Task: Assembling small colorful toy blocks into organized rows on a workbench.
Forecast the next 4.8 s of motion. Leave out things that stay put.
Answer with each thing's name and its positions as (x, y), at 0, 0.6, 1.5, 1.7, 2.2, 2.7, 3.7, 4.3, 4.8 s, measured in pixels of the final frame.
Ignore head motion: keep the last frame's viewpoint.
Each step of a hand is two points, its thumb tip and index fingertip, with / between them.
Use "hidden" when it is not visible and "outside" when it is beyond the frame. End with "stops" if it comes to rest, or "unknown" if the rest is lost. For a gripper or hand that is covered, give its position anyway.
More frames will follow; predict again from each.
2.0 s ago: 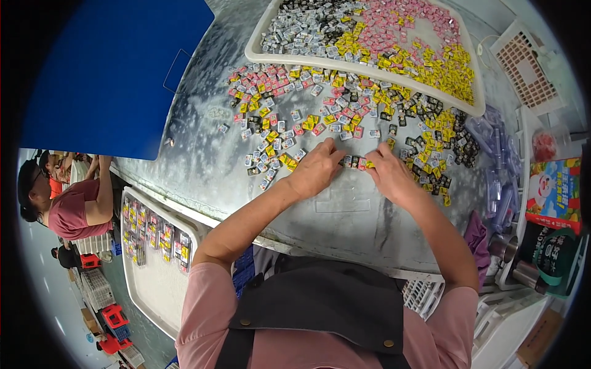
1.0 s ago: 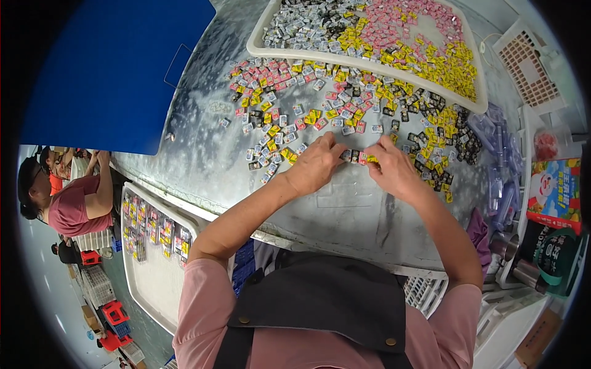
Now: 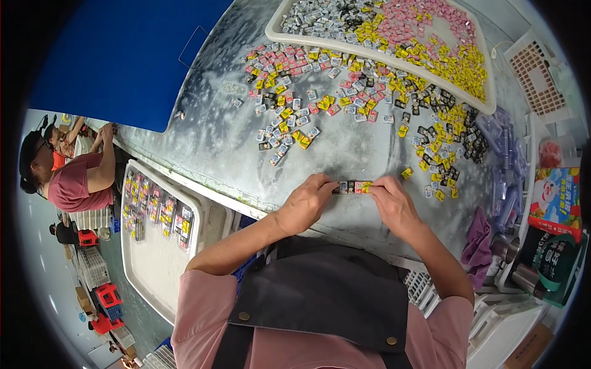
short pink, white and yellow block row: hidden hidden hidden (345, 143) (343, 142) (347, 151) (356, 177) stops
left hand: (326, 198)/(335, 183) (329, 200)/(335, 184) (310, 156)/(313, 143) (335, 153)/(338, 140) (325, 132)/(328, 121) (336, 156)/(340, 142) (348, 183)/(354, 170) (350, 208)/(359, 176) (345, 210)/(348, 173)
right hand: (375, 197)/(372, 189) (367, 211)/(370, 189) (335, 147)/(330, 134) (349, 153)/(351, 137) (343, 150)/(341, 136) (355, 159)/(352, 144) (365, 184)/(362, 173) (352, 222)/(362, 183) (369, 184)/(387, 154)

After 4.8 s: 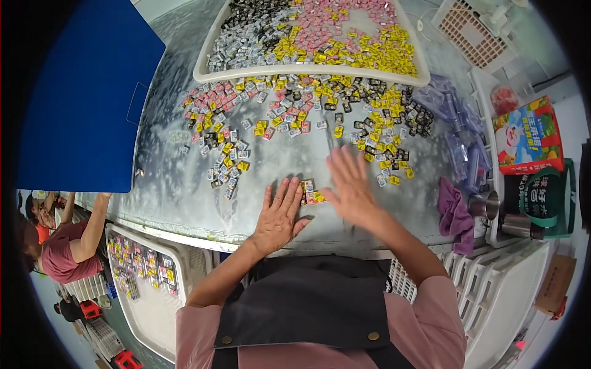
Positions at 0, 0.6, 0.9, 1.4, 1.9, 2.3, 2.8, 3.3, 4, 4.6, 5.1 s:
long row of colorful blocks: (304, 197) (276, 188) (276, 188) (276, 188) (276, 188) (276, 188) (276, 188) (282, 185) (218, 217) (182, 206) (182, 206)
short pink, white and yellow block row: (303, 185) (273, 176) (273, 176) (273, 176) (273, 176) (273, 176) (273, 176) (278, 175) (214, 206) (179, 196) (179, 196)
clear plastic blister tray: (304, 195) (275, 185) (275, 185) (275, 185) (275, 185) (275, 185) (275, 185) (280, 182) (217, 214) (181, 203) (181, 203)
pile of loose colorful blocks: (300, 109) (300, 109) (300, 109) (300, 109) (300, 109) (300, 109) (300, 109) (300, 109) (300, 109) (285, 108) (307, 110)
left hand: (307, 222)/(299, 187) (270, 208)/(259, 182) (272, 206)/(262, 180) (266, 211)/(258, 186) (273, 216)/(254, 194) (279, 219)/(259, 195) (275, 208)/(259, 183) (250, 194)/(250, 190) (194, 220)/(193, 219) (202, 142)/(185, 133) (226, 100)/(210, 90)
right hand: (321, 191)/(330, 157) (393, 157)/(399, 141) (436, 168)/(441, 157) (479, 180)/(483, 173) (336, 193)/(332, 177) (312, 199)/(309, 175) (311, 191)/(312, 169) (315, 174)/(314, 171) (254, 205)/(251, 196) (264, 184)/(249, 160) (293, 156)/(296, 124)

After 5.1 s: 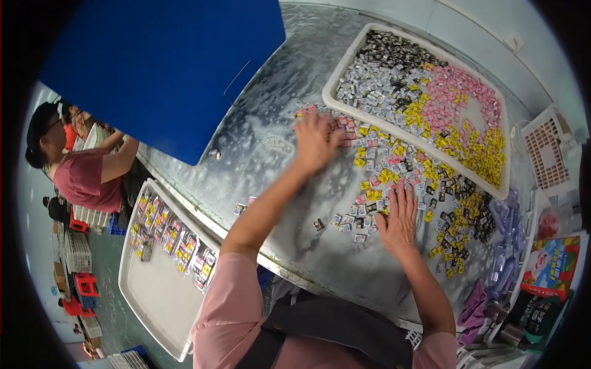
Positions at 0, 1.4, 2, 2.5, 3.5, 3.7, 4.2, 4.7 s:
clear plastic blister tray: hidden hidden (499, 266) (496, 263) (394, 276) (378, 274) stops
pile of loose colorful blocks: (402, 175) (412, 184) stops
left hand: (342, 134)/(329, 115) (393, 256)/(401, 224) (399, 236)/(404, 205) (389, 224)/(389, 200) (392, 227)/(391, 202) (382, 228)/(383, 203) (386, 225)/(390, 205) (388, 222)/(396, 211)
right hand: (379, 216)/(395, 190) (425, 232)/(438, 220) (456, 237)/(467, 228) (486, 265)/(489, 265) (394, 293)/(393, 289) (386, 282)/(390, 274) (404, 234)/(408, 223) (399, 231)/(407, 220)

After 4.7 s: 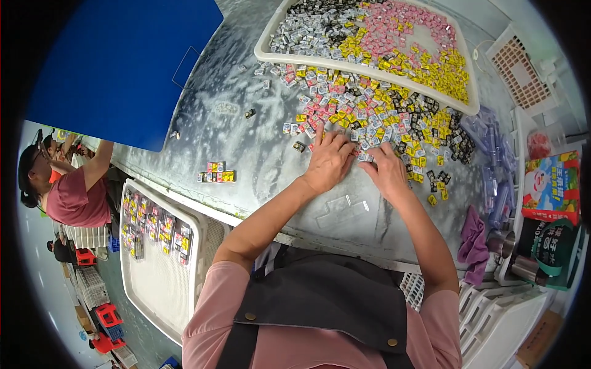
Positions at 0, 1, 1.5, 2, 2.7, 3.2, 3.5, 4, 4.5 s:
long block row with black ends: (362, 156) (345, 152) (350, 152) (361, 158) (360, 165) stops
left hand: (350, 158)/(355, 144) (332, 160)/(335, 147) (330, 146)/(332, 135) (344, 147)/(345, 136) (343, 166)/(347, 153) (346, 172)/(347, 159) (337, 167)/(337, 151) (317, 171)/(321, 158) (339, 168)/(343, 155)
right hand: (365, 165)/(370, 152) (348, 160)/(349, 145) (351, 160)/(356, 151) (364, 166)/(366, 154) (368, 173)/(366, 155) (363, 172)/(363, 158) (360, 133)/(360, 128) (363, 132)/(361, 128) (369, 131)/(367, 124)

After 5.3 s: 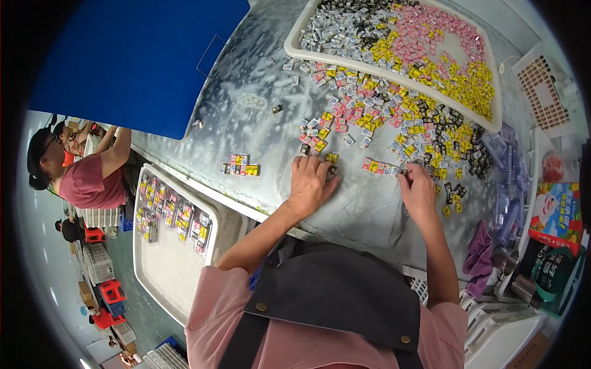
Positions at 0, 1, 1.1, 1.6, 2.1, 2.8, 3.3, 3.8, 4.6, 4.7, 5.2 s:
clear plastic blister tray: (353, 215) (368, 207) (370, 204) (364, 204) stops
long block row with black ends: (382, 169) (378, 167) (378, 167) (379, 168) (379, 168) (380, 168) (377, 176) (364, 204) (361, 203) (361, 202) (369, 208)
left hand: (334, 179)/(332, 166) (356, 230)/(363, 209) (354, 222)/(363, 203) (354, 170)/(361, 153) (363, 172)/(369, 159) (366, 171)/(372, 160) (363, 182)/(369, 170) (342, 208)/(356, 194) (334, 216)/(347, 196) (329, 218)/(343, 197) (357, 227)/(371, 203)
right hand: (402, 177)/(409, 168) (386, 200)/(393, 194) (386, 204)/(393, 200) (401, 181)/(406, 169) (394, 178)/(395, 167) (389, 176)/(389, 164) (387, 186)/(389, 174) (375, 213)/(373, 200) (386, 218)/(383, 210) stops

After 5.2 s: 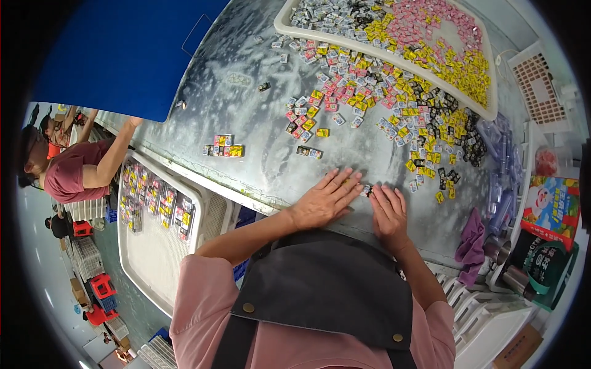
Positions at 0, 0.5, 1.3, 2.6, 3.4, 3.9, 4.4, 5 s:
short yellow and black block row: hidden hidden hidden (401, 172) (391, 163) (384, 155) (355, 175) (355, 180)
right hand: (377, 207)/(373, 195) (367, 208)/(374, 187) (398, 167)/(400, 154) (399, 178)/(402, 164) (391, 174)/(397, 156) (387, 163)/(390, 151) (356, 183)/(360, 173) (360, 188)/(358, 175)

